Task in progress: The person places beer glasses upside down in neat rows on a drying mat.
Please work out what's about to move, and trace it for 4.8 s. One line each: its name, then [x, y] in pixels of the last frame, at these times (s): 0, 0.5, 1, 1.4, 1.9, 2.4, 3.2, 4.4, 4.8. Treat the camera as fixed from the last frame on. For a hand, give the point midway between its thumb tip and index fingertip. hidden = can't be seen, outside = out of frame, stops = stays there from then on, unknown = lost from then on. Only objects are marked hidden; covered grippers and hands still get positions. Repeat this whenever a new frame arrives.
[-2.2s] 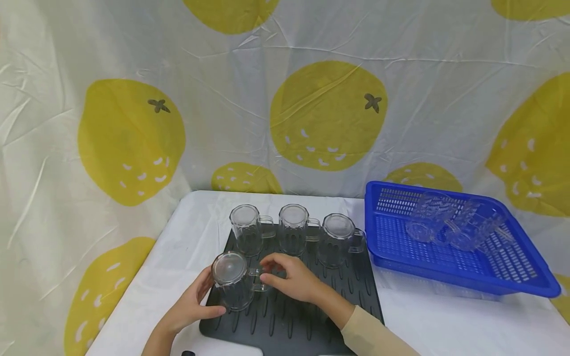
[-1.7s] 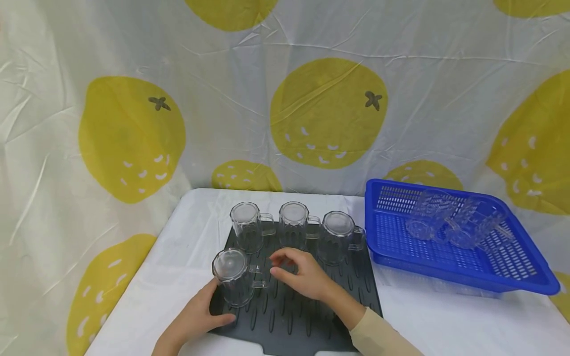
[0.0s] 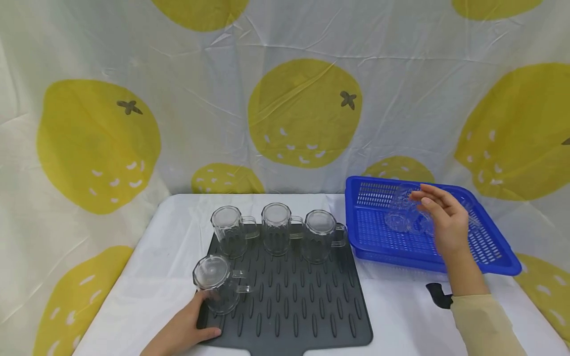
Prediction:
right hand: [430, 194] [436, 192] [440, 197] [441, 202] [434, 210] [430, 213] [427, 215] [432, 212] [433, 211]

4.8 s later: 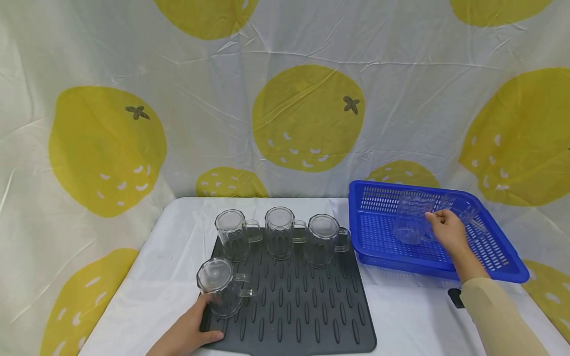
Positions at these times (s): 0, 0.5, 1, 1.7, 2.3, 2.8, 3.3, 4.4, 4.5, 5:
clear beer mug: [413, 219] [413, 217] [416, 213] [409, 204] [398, 204] [393, 202] [390, 200] [367, 214] [363, 216] [350, 227]
right hand: [437, 216] [439, 216] [442, 214] [437, 207] [426, 206] [422, 206] [423, 204] [403, 222] [400, 224] [386, 232]

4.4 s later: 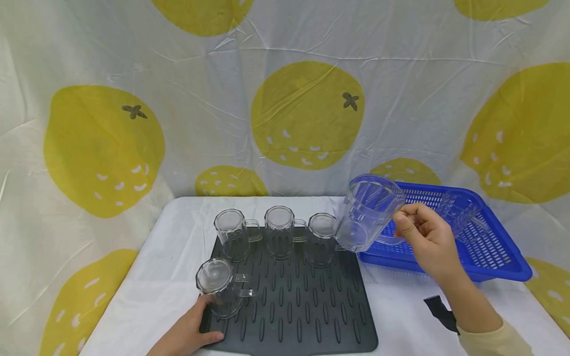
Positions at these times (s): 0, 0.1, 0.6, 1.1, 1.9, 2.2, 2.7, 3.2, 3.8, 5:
clear beer mug: [368, 213] [364, 215] [350, 226] [340, 234] [322, 245] [316, 249] [305, 256] [297, 262] [294, 266] [292, 267]
right hand: [405, 220] [402, 223] [388, 230] [375, 237] [355, 246] [348, 249] [337, 254] [327, 260] [322, 265] [321, 265]

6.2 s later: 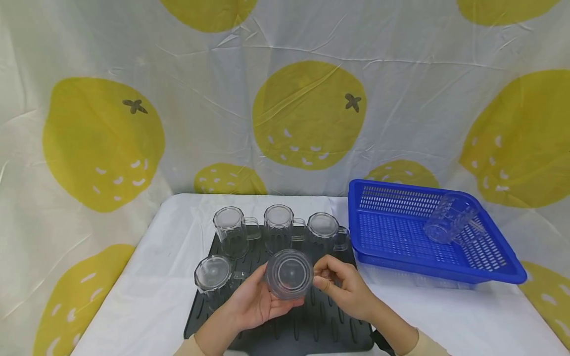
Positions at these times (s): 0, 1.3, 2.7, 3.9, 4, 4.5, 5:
clear beer mug: [289, 275] [287, 296] [284, 284] stops
right hand: [321, 280] [320, 306] [316, 268] [313, 272] stops

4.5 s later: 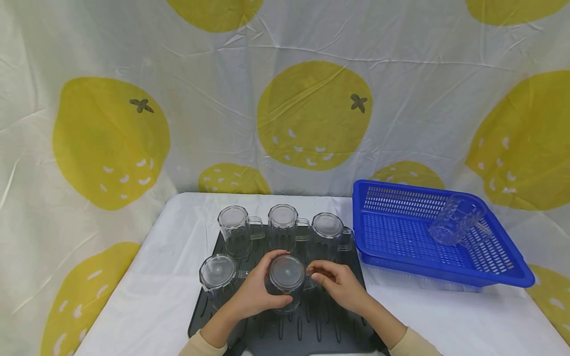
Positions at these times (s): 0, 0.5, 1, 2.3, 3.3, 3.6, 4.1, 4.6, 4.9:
left hand: [296, 275] [293, 275] [293, 271] [250, 323] [219, 311] stops
right hand: [316, 273] [315, 271] [315, 270] [336, 260] [353, 252] [367, 244] [401, 229] [455, 210] [480, 202]

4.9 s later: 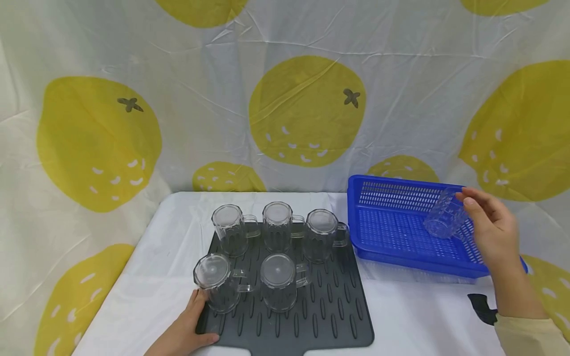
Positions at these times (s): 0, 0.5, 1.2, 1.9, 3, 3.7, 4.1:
right hand: [473, 196] [487, 192] [488, 206] [486, 212] [477, 219] [479, 220] [483, 220]

